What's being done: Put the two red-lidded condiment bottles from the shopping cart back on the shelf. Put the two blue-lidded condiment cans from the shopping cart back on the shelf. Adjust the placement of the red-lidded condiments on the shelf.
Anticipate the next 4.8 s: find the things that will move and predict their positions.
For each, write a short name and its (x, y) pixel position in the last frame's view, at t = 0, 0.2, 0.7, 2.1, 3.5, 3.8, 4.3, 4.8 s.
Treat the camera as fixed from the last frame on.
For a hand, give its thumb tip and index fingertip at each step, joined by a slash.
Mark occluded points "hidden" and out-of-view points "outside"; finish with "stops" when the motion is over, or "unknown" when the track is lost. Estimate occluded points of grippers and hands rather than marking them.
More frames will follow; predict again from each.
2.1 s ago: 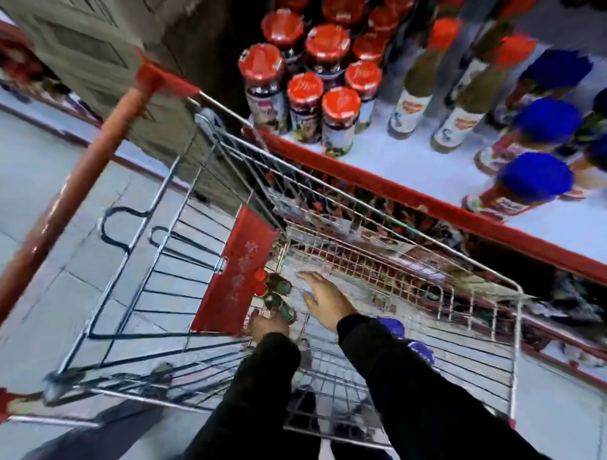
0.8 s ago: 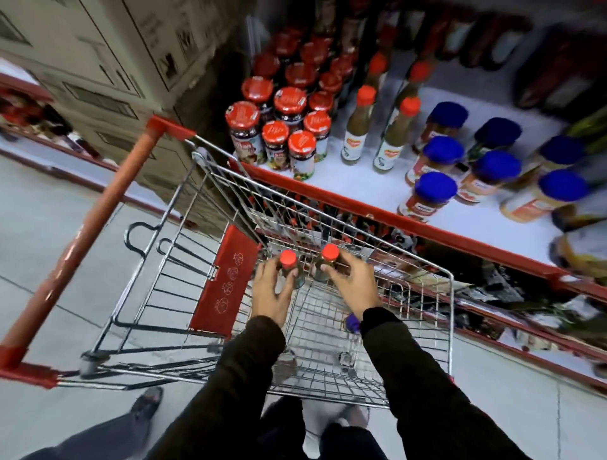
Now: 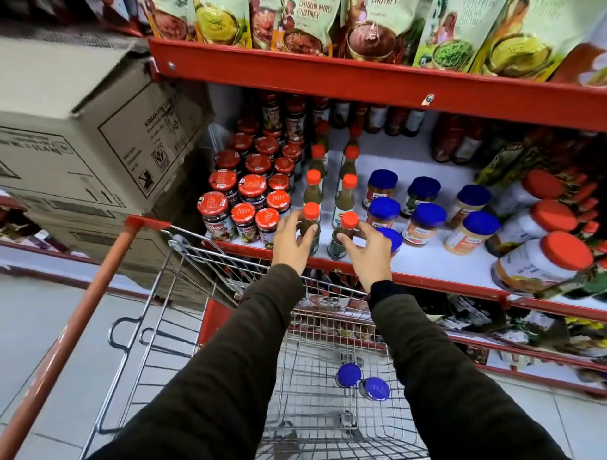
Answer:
blue-lidded jar with dark contents: (347, 377) (347, 377) (347, 377) (355, 361) (433, 250) stops
blue-lidded jar with orange label: (373, 390) (373, 390) (373, 390) (394, 368) (476, 261) stops
left hand: (313, 227)/(307, 214) (311, 224)/(305, 211) (312, 261)/(299, 242) (365, 378)/(350, 353) (450, 264)/(431, 240) (436, 272)/(426, 251) (328, 233)/(302, 214) (319, 219)/(305, 215)
right hand: (340, 236)/(344, 227) (338, 230)/(344, 222) (344, 272)/(351, 253) (391, 387)/(395, 359) (474, 270)/(491, 241) (468, 267)/(490, 239) (367, 238)/(385, 213) (335, 224)/(345, 218)

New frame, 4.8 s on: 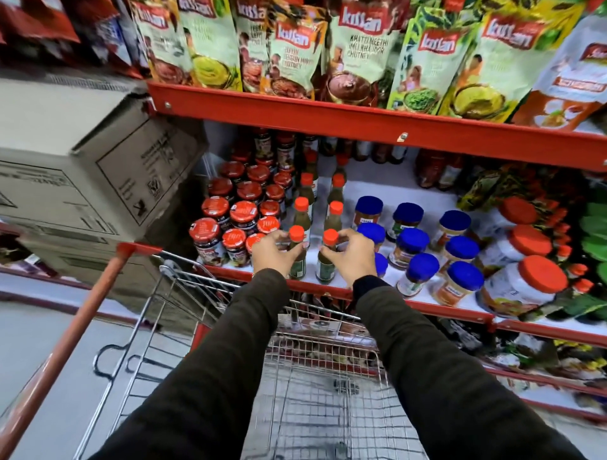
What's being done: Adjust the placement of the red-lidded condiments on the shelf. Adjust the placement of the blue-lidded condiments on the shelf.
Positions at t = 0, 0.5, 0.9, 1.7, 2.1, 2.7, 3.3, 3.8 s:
left hand: (307, 244)/(293, 240) (311, 249)/(294, 236) (296, 252)/(293, 239) (297, 250)/(292, 238) (306, 250)/(300, 244) (310, 249)/(292, 241) (399, 284)/(397, 275) (415, 269)/(410, 270)
right hand: (322, 249)/(332, 243) (321, 254)/(336, 233) (329, 253)/(333, 243) (324, 252)/(336, 244) (325, 254)/(334, 247) (323, 262)/(336, 247) (435, 269)/(442, 260) (457, 273)/(428, 266)

